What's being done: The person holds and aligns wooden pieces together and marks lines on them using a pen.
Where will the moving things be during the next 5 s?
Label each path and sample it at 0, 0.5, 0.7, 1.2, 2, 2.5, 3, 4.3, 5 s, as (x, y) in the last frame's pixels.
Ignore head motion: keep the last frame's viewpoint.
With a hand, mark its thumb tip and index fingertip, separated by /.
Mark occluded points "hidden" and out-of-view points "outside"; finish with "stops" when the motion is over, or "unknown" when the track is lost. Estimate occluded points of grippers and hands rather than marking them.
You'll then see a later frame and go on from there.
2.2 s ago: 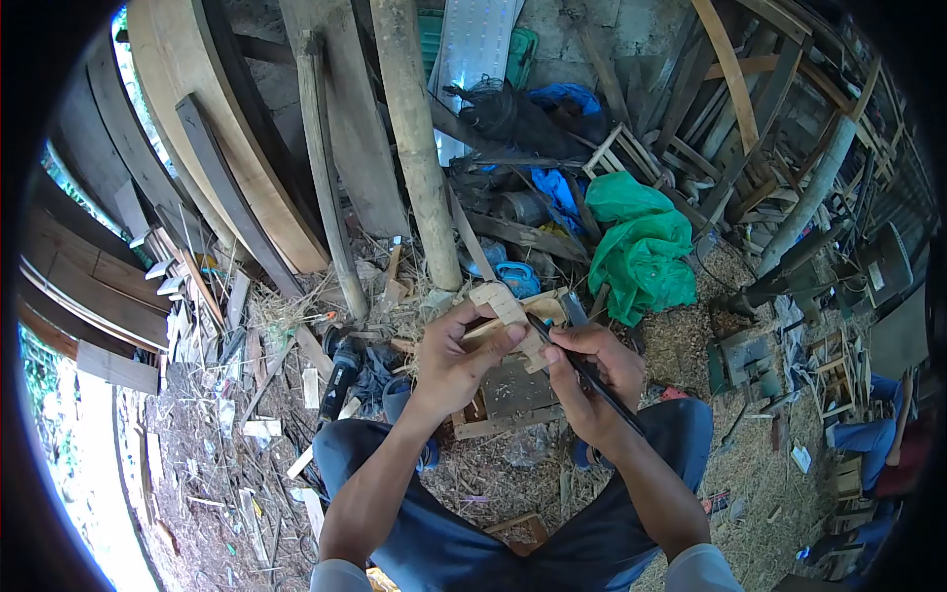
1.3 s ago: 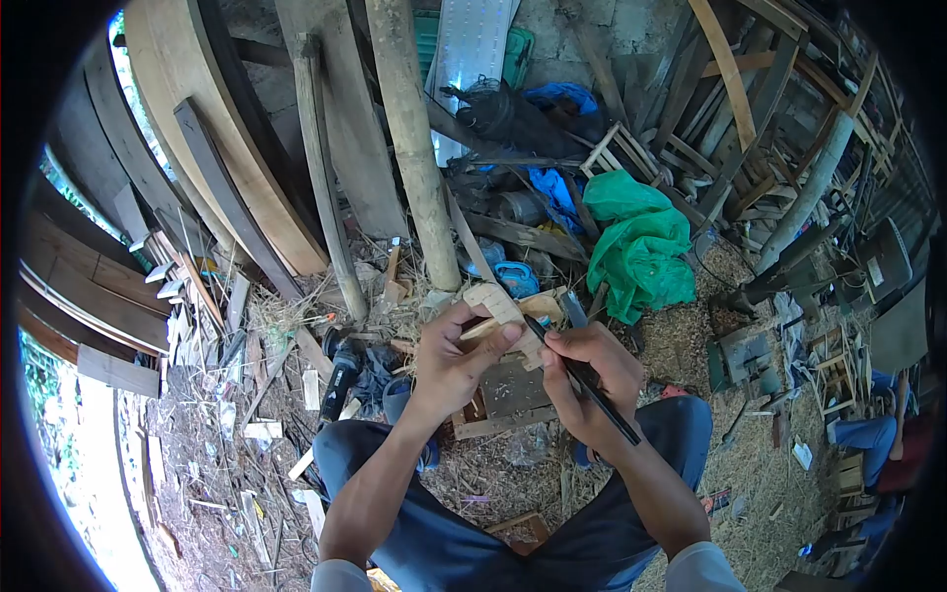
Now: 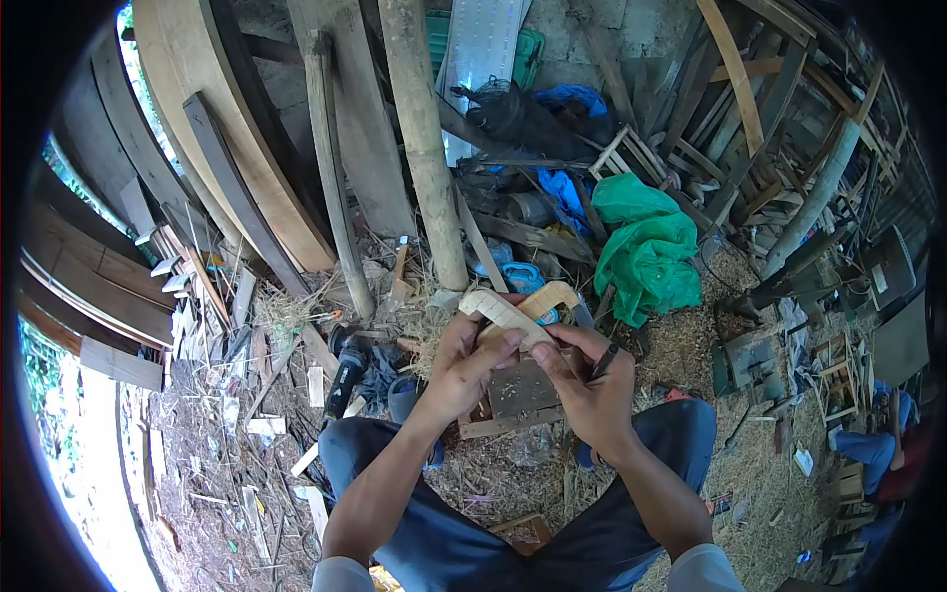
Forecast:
pale wooden piece with hooked ends: (511, 317) (514, 319) (524, 324) (592, 291) (520, 326) (508, 327) stops
orange-tan wooden piece with hooked ends: (525, 311) (526, 310) (539, 317) (523, 335) (528, 321) stops
black pen: (604, 361) (610, 368) (624, 390) (676, 363) (631, 383) (619, 388) (617, 385) (613, 384) (611, 380)
left hand: (511, 336)/(516, 300) (508, 340)/(517, 300) (498, 343)/(520, 307) (521, 353)/(528, 321) (505, 347)/(514, 315) (512, 350)/(517, 316) (516, 346)/(517, 319) unknown
right hand: (538, 352)/(548, 333) (541, 355)/(551, 336) (550, 369)/(559, 343) (598, 338)/(605, 313) (547, 369)/(596, 303) (533, 375)/(583, 302) (531, 374)/(579, 302) (525, 378)/(575, 304) (523, 375)/(573, 302)

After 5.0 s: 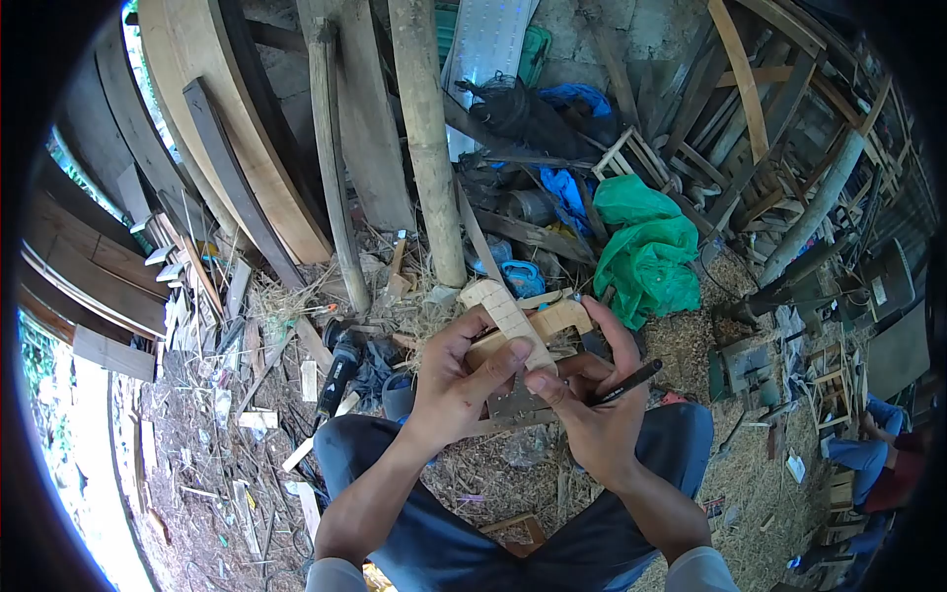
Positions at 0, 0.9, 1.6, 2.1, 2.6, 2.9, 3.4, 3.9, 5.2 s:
pale wooden piece with hooked ends: (515, 324) (513, 316) (500, 308) (503, 311) (516, 310) (510, 325) stops
orange-tan wooden piece with hooked ends: (534, 326) (530, 313) (518, 308) (522, 310) (531, 306) (529, 320) stops
black pen: (621, 386) (596, 393) (620, 395) (604, 394) (585, 354) (586, 359) (599, 356) (592, 362) (593, 362)
left hand: (516, 348)/(520, 317) (517, 333)/(517, 319) (508, 323)/(506, 303) (513, 333)/(513, 311) (517, 332)/(525, 309) (509, 353)/(523, 305) (516, 343)/(524, 303) stops
right hand: (532, 380)/(584, 305) (562, 366)/(564, 341) (572, 370)/(576, 350) (566, 364)/(569, 360) (539, 353)/(548, 350) (534, 362)/(539, 347) stops

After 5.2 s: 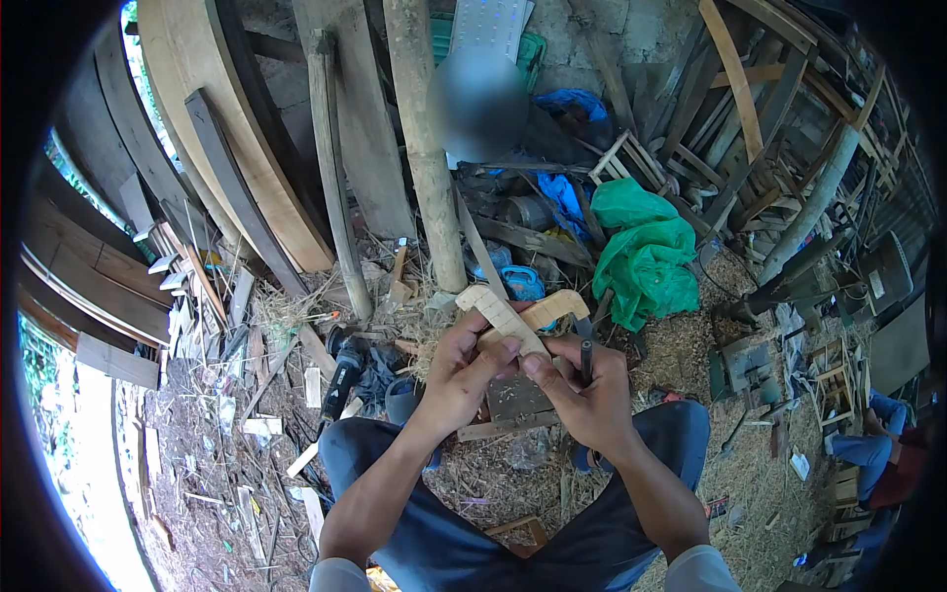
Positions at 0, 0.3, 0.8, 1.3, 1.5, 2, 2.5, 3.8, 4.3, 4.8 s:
black pen: (586, 360) (598, 352) (593, 350) (592, 351) (592, 352) (594, 351) (647, 367) (603, 384) (604, 385) (590, 372)
left hand: (509, 344)/(518, 306) (507, 333)/(516, 299) (502, 328)/(510, 296) (501, 330)/(510, 296) (500, 326)/(509, 293) (504, 329)/(511, 294) (506, 329)/(513, 294) (510, 336)/(520, 302) (510, 337)/(517, 304) (511, 328)/(516, 297)
right hand: (531, 361)/(534, 348) (546, 345)/(547, 337) (538, 356)/(544, 340) (536, 354)/(544, 340) (535, 355)/(543, 341) (542, 350)/(544, 341) (616, 336)/(591, 325) (559, 352)/(549, 334) (563, 352)/(552, 339) (542, 347)/(548, 332)

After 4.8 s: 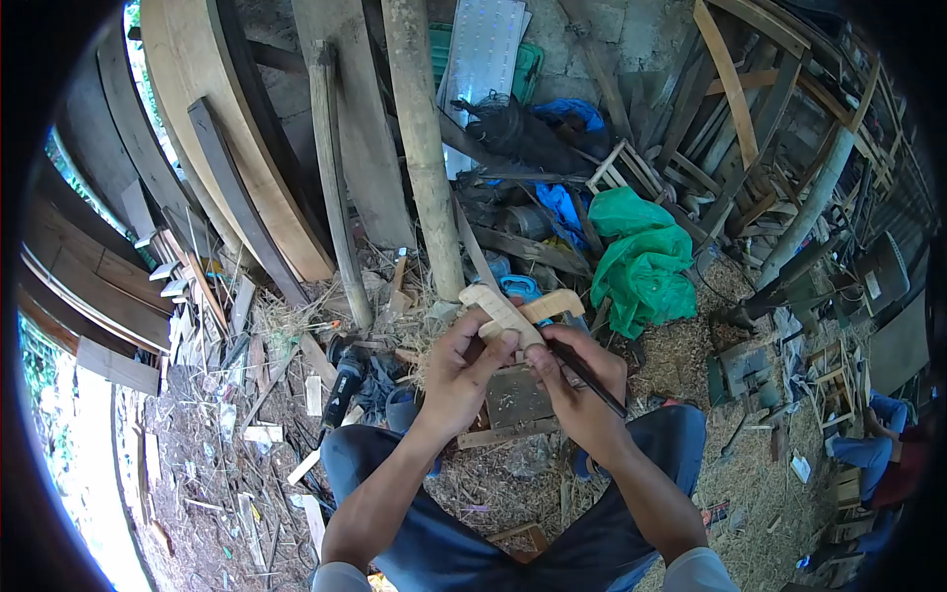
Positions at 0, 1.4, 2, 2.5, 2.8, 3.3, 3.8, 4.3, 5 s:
pale wooden piece with hooked ends: (509, 317) (488, 323) (428, 317) (404, 315) (419, 313) (435, 311) (437, 313) (444, 312) (447, 310)
orange-tan wooden piece with hooked ends: (527, 314) (508, 309) (448, 303) (423, 304) (439, 303) (458, 302) (459, 305) (466, 303) (469, 304)
black pen: (586, 377) (582, 377) (528, 373) (498, 373) (511, 378) (529, 383) (533, 380) stops
left hand: (509, 335)/(514, 305) (489, 341)/(494, 298) (425, 340)/(432, 301) (404, 337)/(409, 312) (417, 335)/(421, 311) (431, 334)/(436, 312) (432, 336)/(436, 317) (440, 334)/(444, 317) (444, 331)/(447, 317)
right hand: (539, 354)/(545, 339) (522, 359)/(529, 337) (466, 351)/(471, 325) (440, 350)/(447, 323) (455, 351)/(460, 323) (471, 354)/(478, 326) (475, 353)/(479, 324) (481, 351)/(486, 322) (487, 352)/(488, 322)

